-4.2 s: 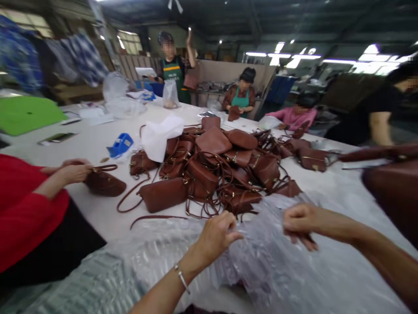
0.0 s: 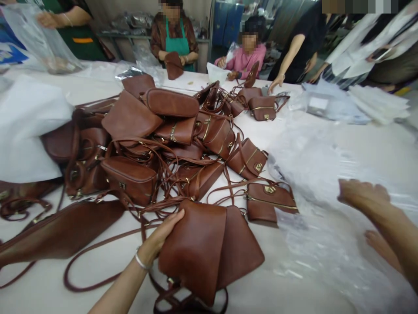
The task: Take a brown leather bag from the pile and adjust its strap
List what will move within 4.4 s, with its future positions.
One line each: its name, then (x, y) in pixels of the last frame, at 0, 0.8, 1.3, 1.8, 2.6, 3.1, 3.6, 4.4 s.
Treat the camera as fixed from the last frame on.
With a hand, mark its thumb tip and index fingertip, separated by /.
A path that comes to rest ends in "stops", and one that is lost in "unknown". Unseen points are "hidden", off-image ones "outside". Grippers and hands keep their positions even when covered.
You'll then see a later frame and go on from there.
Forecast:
brown leather bag with strap: (193, 249) (240, 198) (238, 286) outside hidden hidden outside outside
left hand: (184, 213)/(188, 212) (219, 189)/(224, 183) outside outside unknown

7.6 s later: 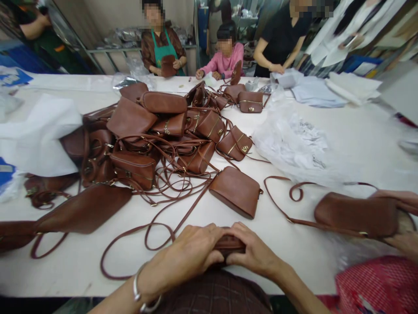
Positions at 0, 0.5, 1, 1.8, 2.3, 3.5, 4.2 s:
brown leather bag with strap: (227, 247) (207, 260) (191, 269) (191, 269) (189, 268) (183, 272) (186, 271)
left hand: (215, 256)/(224, 239) (196, 258)/(204, 243) (180, 262)/(184, 249) (171, 266)/(171, 242) (156, 244)/(159, 238) unknown
right hand: (227, 258)/(222, 235) (200, 262)/(196, 240) (189, 264)/(183, 251) (176, 264)/(167, 259) (176, 261)/(169, 258) (176, 260)/(170, 257) (178, 259)/(172, 254)

